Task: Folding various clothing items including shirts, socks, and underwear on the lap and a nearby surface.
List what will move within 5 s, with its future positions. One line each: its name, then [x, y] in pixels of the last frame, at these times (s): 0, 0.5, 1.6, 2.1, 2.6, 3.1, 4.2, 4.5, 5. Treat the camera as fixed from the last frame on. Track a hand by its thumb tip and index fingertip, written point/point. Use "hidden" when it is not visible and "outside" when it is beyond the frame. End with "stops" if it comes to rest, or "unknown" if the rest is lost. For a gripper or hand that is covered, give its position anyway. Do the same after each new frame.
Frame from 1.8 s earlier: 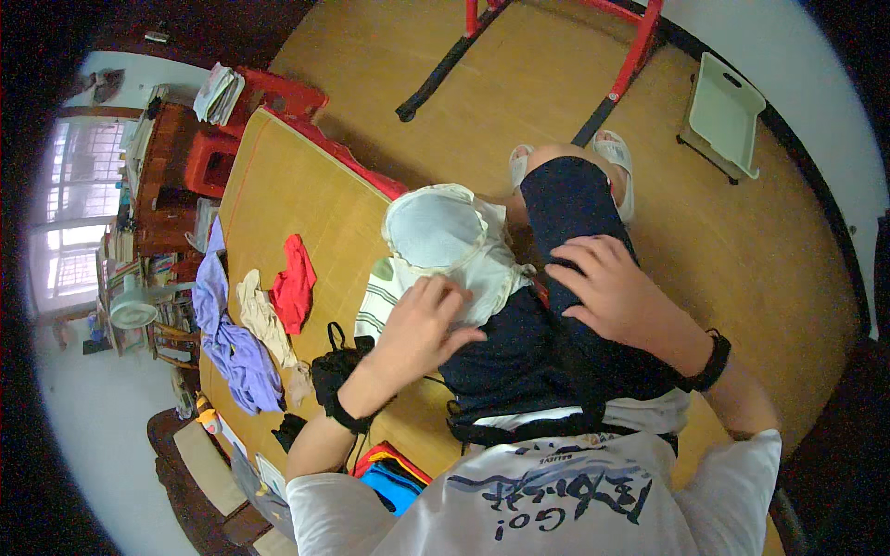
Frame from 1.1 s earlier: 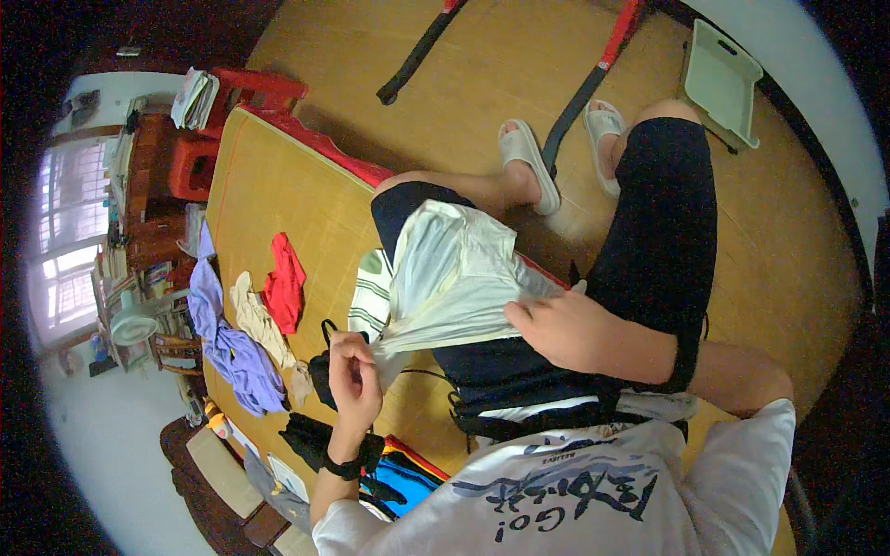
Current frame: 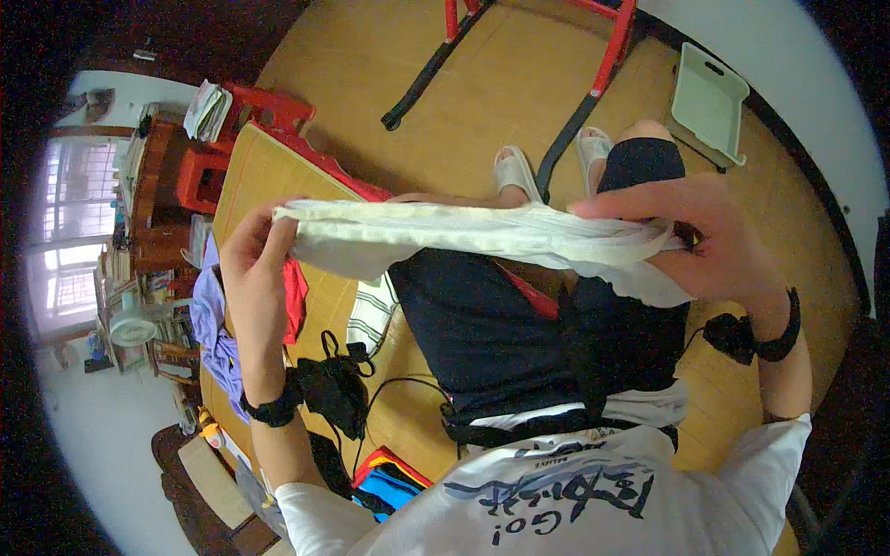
white underwear: [480, 234] [495, 191] [498, 157] [491, 157] [506, 152] [493, 138] [526, 281] [520, 280] [534, 274]
left hand: [282, 218]/[291, 204] [299, 204]/[315, 189] [298, 199]/[302, 193] [283, 191]/[283, 186] [287, 192]/[291, 179] [264, 201]/[265, 188] [514, 237]/[506, 213] [510, 243]/[502, 222] [505, 229]/[500, 197]
right hand: [649, 255]/[600, 214] [694, 175]/[703, 157] [715, 125]/[721, 113] [725, 112]/[723, 100] [742, 87]/[742, 86] [745, 107]/[733, 90] [569, 254]/[552, 242] [567, 257]/[550, 245] [562, 246]/[526, 229]

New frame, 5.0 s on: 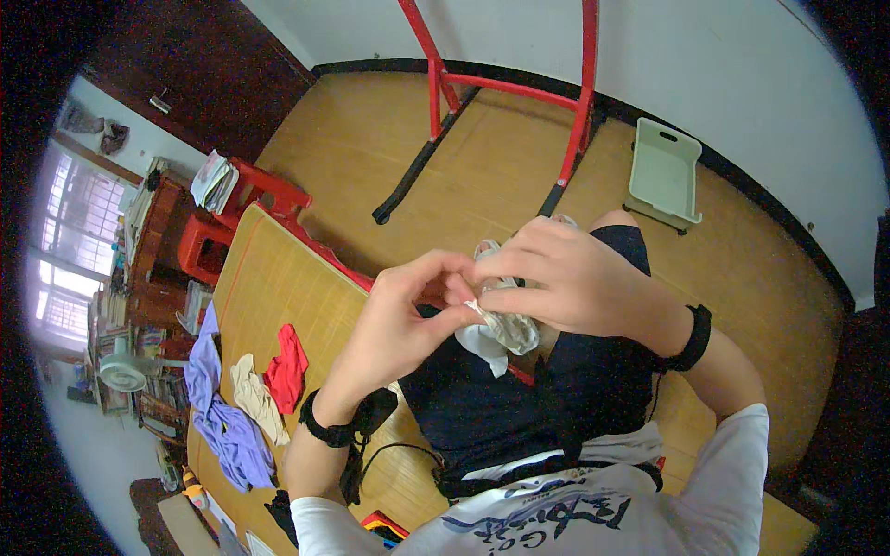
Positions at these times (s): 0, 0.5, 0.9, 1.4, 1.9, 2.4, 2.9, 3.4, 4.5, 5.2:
white underwear: [501, 336] [484, 316] [469, 300] [450, 302] [453, 292] [464, 297] [466, 303] [469, 308] [485, 229] [494, 238]
left hand: [479, 308]/[475, 286] [461, 294]/[457, 277] [443, 284]/[443, 272] [399, 274]/[390, 259] [381, 266]/[372, 254] [377, 269]/[370, 253] [396, 283]/[390, 272] [397, 287]/[392, 280] [418, 211]/[419, 209] [439, 269]/[438, 264]
right hand: [518, 316]/[493, 306] [506, 317]/[495, 285] [490, 313]/[488, 280] [503, 334]/[505, 316] [528, 308]/[531, 288] [544, 286]/[536, 270] [562, 303]/[572, 298] [558, 300]/[565, 296] [543, 182]/[542, 177] [566, 223]/[562, 214]

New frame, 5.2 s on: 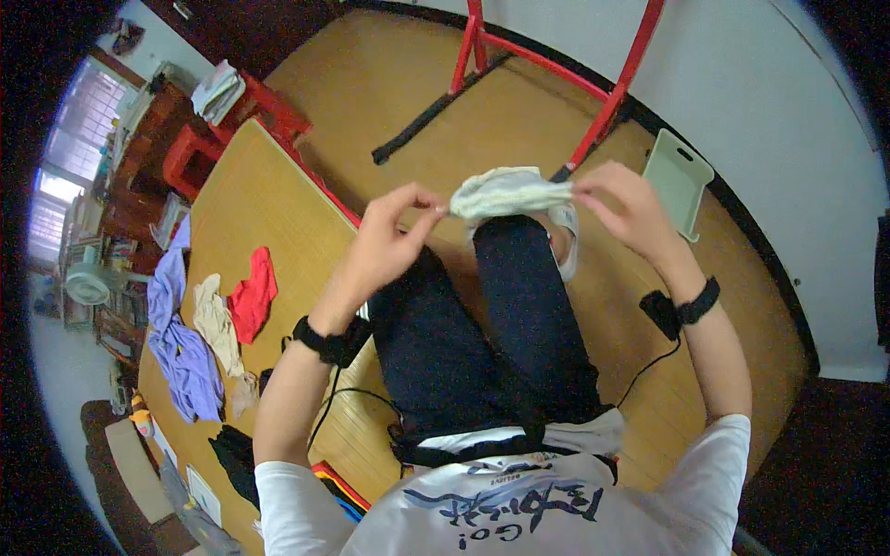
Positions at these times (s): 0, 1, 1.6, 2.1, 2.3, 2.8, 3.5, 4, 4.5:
white underwear: [506, 195] [515, 251] [518, 250] [517, 250] [517, 249] [514, 253] [540, 254] [555, 250] [560, 253]
left hand: [439, 214]/[439, 208] [507, 315]/[510, 289] [508, 319]/[508, 305] [518, 317]/[518, 307] [518, 317]/[516, 310] [510, 315]/[508, 305] [522, 271]/[508, 266] [531, 269]/[520, 260] [538, 267]/[531, 261]
right hand: [583, 198]/[581, 188] [572, 305]/[576, 282] [582, 311]/[583, 290] [579, 298]/[580, 283] [575, 313]/[574, 298] [598, 314]/[593, 307] [576, 200]/[569, 189] [606, 184]/[586, 172] [602, 193]/[591, 185]

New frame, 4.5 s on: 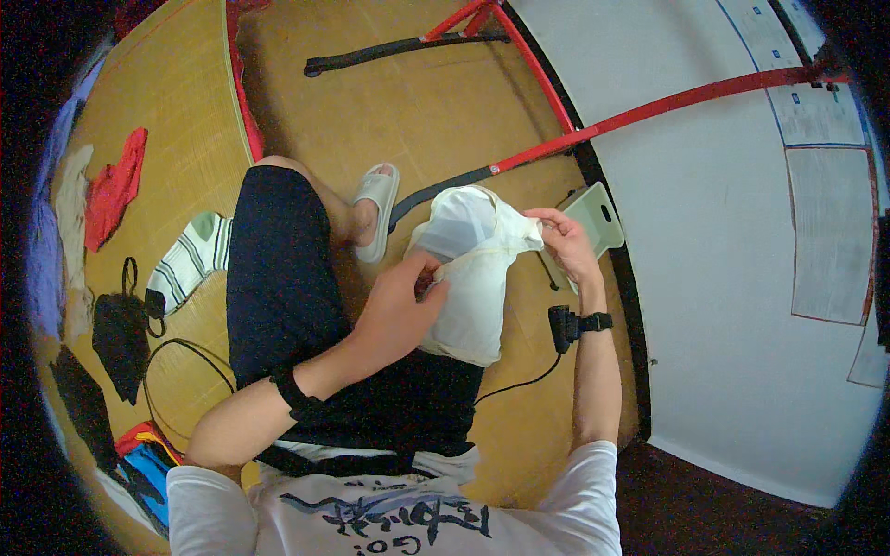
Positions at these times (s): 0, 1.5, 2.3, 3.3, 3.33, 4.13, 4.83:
left hand: [449, 287]/[441, 274] [436, 263]/[425, 273] [478, 218]/[459, 215] [445, 221]/[428, 222] [444, 227]/[426, 228] [437, 322]/[417, 315] [443, 336]/[434, 338]
right hand: [537, 229]/[529, 214] [521, 189]/[516, 180] [514, 182]/[516, 174] [507, 193]/[518, 187] [506, 194]/[517, 188] [498, 342]/[506, 324] [530, 326]/[519, 329]

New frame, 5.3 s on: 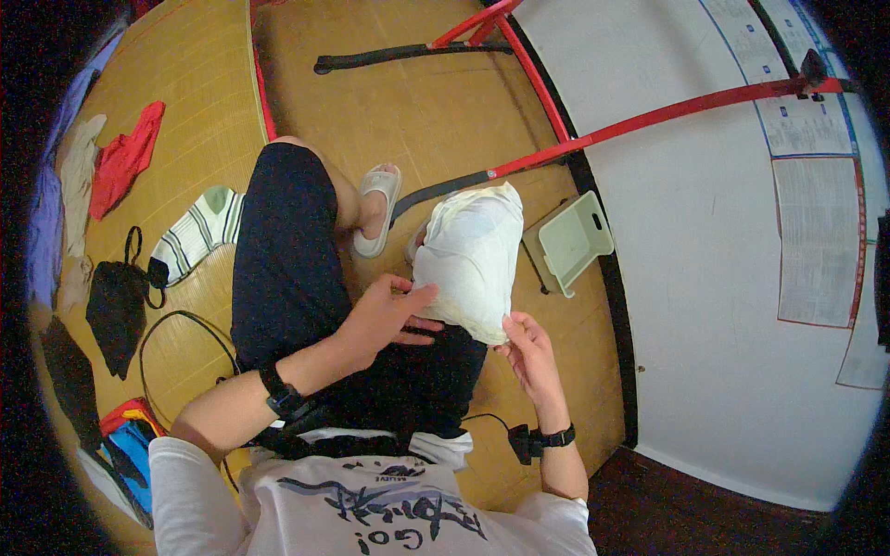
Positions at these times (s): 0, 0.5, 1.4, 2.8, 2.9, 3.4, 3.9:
left hand: [432, 299]/[418, 294] [425, 338]/[418, 332] [430, 291]/[417, 294] [444, 321]/[432, 298] [445, 321]/[436, 301] [421, 336]/[411, 319] [425, 336]/[421, 324]
right hand: [504, 325]/[505, 321] [502, 343]/[509, 328] [479, 294]/[493, 253] [459, 334]/[464, 324] [460, 334]/[468, 324] [469, 336]/[489, 314] [469, 343]/[483, 329]

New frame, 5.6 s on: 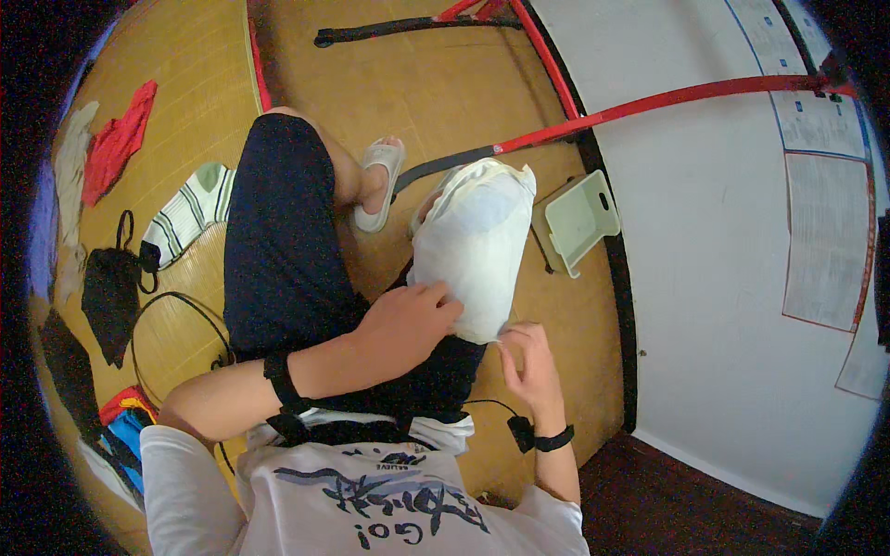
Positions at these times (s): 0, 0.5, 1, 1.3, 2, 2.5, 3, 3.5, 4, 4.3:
left hand: [444, 328]/[446, 316] [468, 200]/[451, 196] [462, 186]/[450, 190] [455, 193]/[444, 198] [494, 156]/[481, 159] [475, 172]/[462, 181] [482, 164]/[471, 168] [478, 163]/[464, 168] [482, 185]/[460, 172] [460, 184]/[471, 175]
right hand: [501, 347]/[506, 336] [561, 289]/[554, 287] [471, 281]/[486, 233] [464, 285]/[476, 235] [453, 287]/[469, 236] [504, 249]/[520, 213] [540, 180]/[527, 184] [534, 178]/[530, 182] [525, 186]/[523, 175] [534, 196]/[546, 169]

